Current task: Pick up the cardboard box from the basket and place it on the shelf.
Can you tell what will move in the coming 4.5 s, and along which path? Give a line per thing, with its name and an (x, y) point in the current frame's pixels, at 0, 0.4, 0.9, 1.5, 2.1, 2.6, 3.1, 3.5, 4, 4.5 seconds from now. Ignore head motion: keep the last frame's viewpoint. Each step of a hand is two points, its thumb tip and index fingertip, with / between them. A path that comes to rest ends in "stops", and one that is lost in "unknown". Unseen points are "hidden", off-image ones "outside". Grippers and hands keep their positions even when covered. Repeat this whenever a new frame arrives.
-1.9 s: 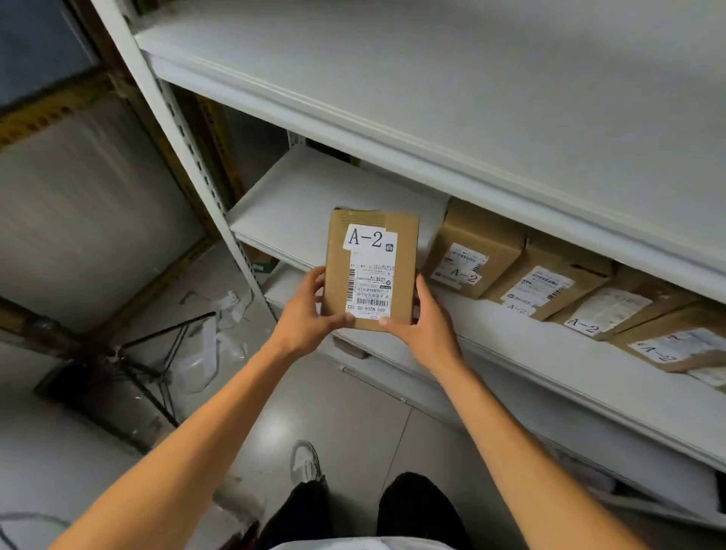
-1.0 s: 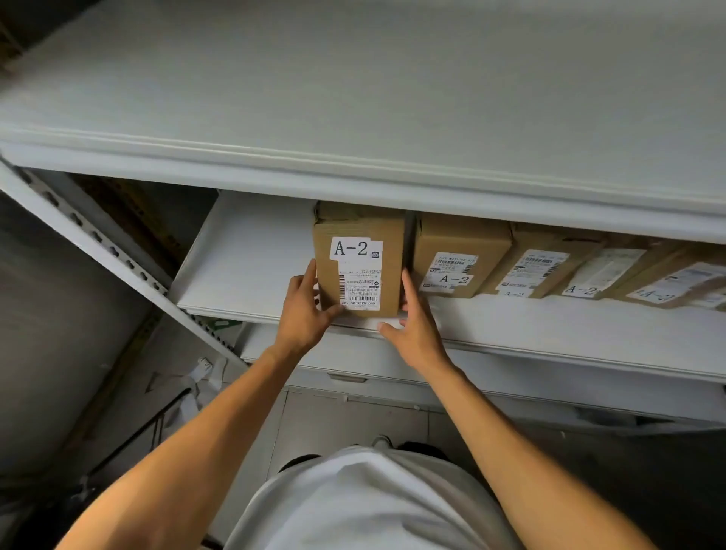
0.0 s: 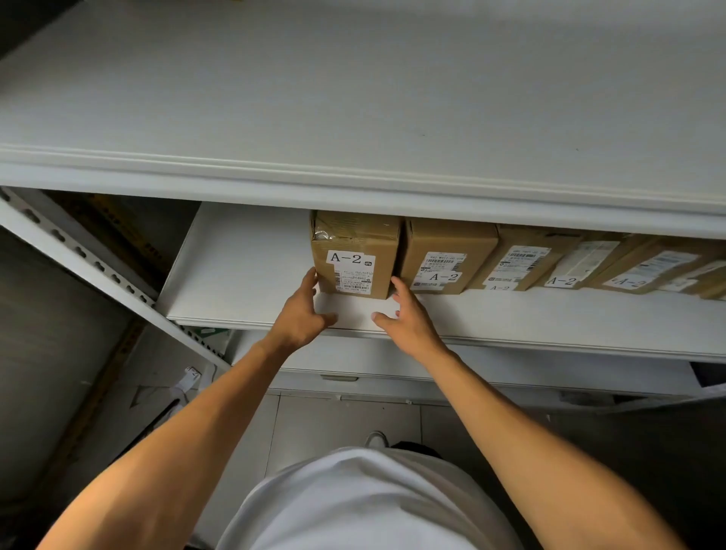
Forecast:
left hand: (337, 317)/(322, 267) (356, 334)/(360, 295) (537, 392)/(552, 348) outside unknown
right hand: (372, 316)/(392, 278) (417, 341)/(428, 304) (613, 452)/(641, 421) outside unknown

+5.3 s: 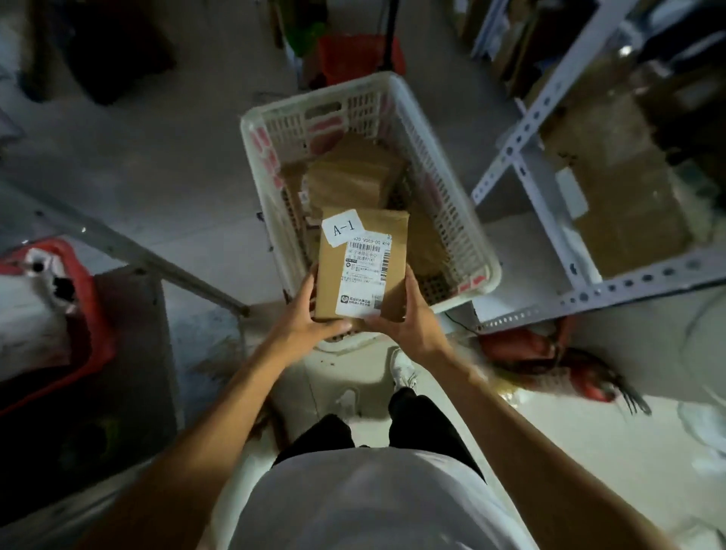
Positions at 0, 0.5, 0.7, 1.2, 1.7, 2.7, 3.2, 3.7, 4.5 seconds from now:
brown cardboard box with tilted A-1 sticker on top corner: (362, 265) (517, 405) outside hidden hidden hidden hidden hidden hidden
left hand: (351, 326)/(321, 264) (458, 444)/(466, 359) outside/(631, 470) unknown
right hand: (362, 320)/(392, 265) (480, 451)/(546, 421) outside unknown

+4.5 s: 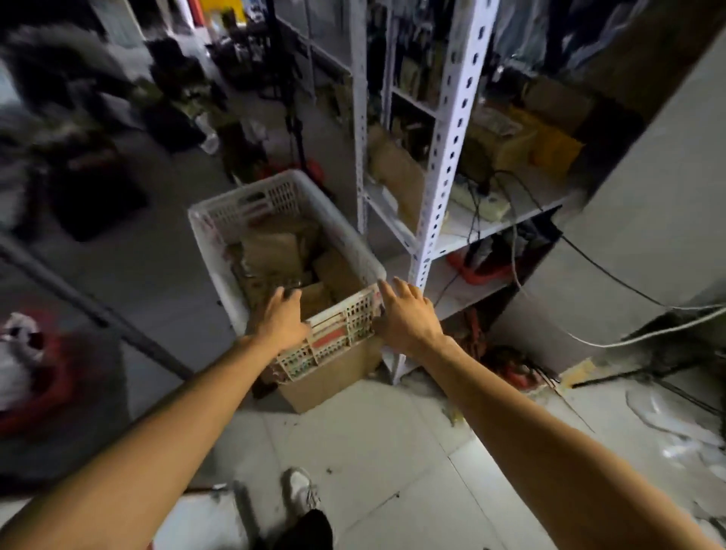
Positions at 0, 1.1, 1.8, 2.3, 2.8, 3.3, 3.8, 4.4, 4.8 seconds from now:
brown A-1 cardboard box with diagonal red-marked shipping label: (272, 254) (272, 254) (273, 247) (255, 226) (209, 249) (201, 256) (196, 252) (249, 198) (316, 233)
left hand: (312, 321)/(296, 289) (244, 231)/(232, 222) (258, 224)/(251, 226) (237, 215)/(220, 202) (193, 264)/(162, 249) (190, 265)/(158, 265) (199, 275)/(178, 258) (244, 241)/(234, 201) (293, 273)/(302, 237)
right hand: (372, 322)/(381, 275) (284, 228)/(295, 213) (274, 224)/(297, 233) (254, 238)/(277, 228) (217, 253)/(244, 237) (218, 247)/(238, 244) (199, 276)/(220, 241) (238, 233)/(272, 197) (295, 273)/(339, 231)

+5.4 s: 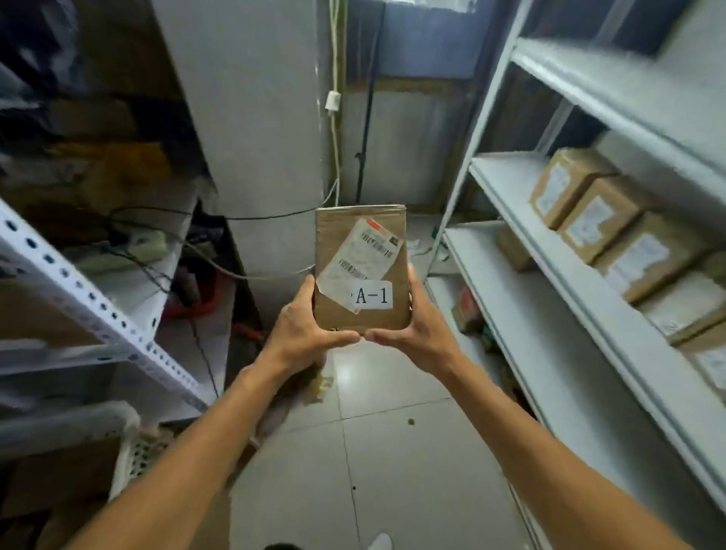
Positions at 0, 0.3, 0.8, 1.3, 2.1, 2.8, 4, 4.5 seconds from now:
brown A-1 cardboard box with diagonal red-marked shipping label: (362, 270) (494, 156) (695, 44) outside outside outside hidden hidden
left hand: (365, 338)/(336, 285) (466, 234)/(451, 162) (613, 139)/(646, 51) outside outside outside (239, 352)/(179, 347) outside
right hand: (361, 335)/(391, 262) (470, 227)/(523, 162) (627, 144)/outside outside outside outside (280, 306)/(242, 268) outside

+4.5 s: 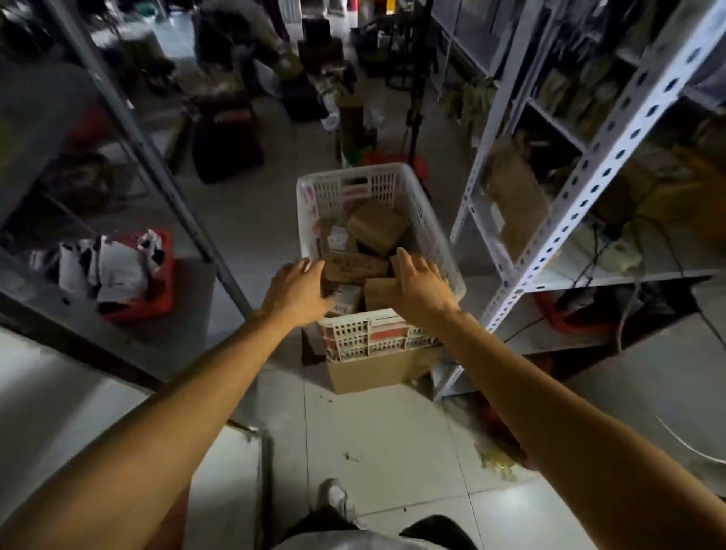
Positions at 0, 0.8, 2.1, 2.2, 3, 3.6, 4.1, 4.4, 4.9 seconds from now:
blue checkered cardboard box labeled A-1: (354, 268) (354, 268) (358, 217) (349, 207) (288, 217) (333, 195) (406, 271) (516, 365) outside
left hand: (336, 300)/(325, 273) (341, 235)/(334, 220) (343, 221)/(331, 209) (335, 215)/(320, 202) (294, 246)/(277, 241) (335, 240)/(318, 207) (374, 316)/(382, 274) (459, 411)/(487, 358) outside
right hand: (390, 288)/(401, 248) (376, 241)/(389, 224) (373, 227)/(395, 229) (369, 218)/(390, 219) (299, 243)/(302, 217) (335, 232)/(352, 203) (380, 321)/(422, 285) (477, 419)/(530, 384) outside

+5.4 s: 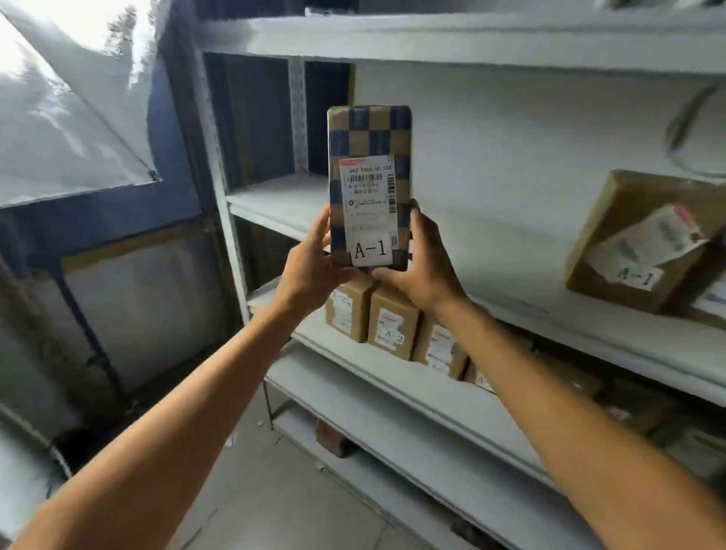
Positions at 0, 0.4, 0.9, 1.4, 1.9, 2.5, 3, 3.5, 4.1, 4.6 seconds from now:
blue checkered cardboard box labeled A-1: (370, 188) (540, 198) (557, 208) (550, 210) hidden hidden hidden hidden hidden hidden
left hand: (362, 273)/(343, 205) (508, 268)/(501, 210) (528, 266)/(520, 236) (341, 263)/(338, 240) (45, 529)/outside unknown
right hand: (370, 269)/(407, 201) (523, 273)/(580, 224) (543, 287)/(570, 241) (376, 268)/(376, 248) (80, 491)/(36, 451) unknown

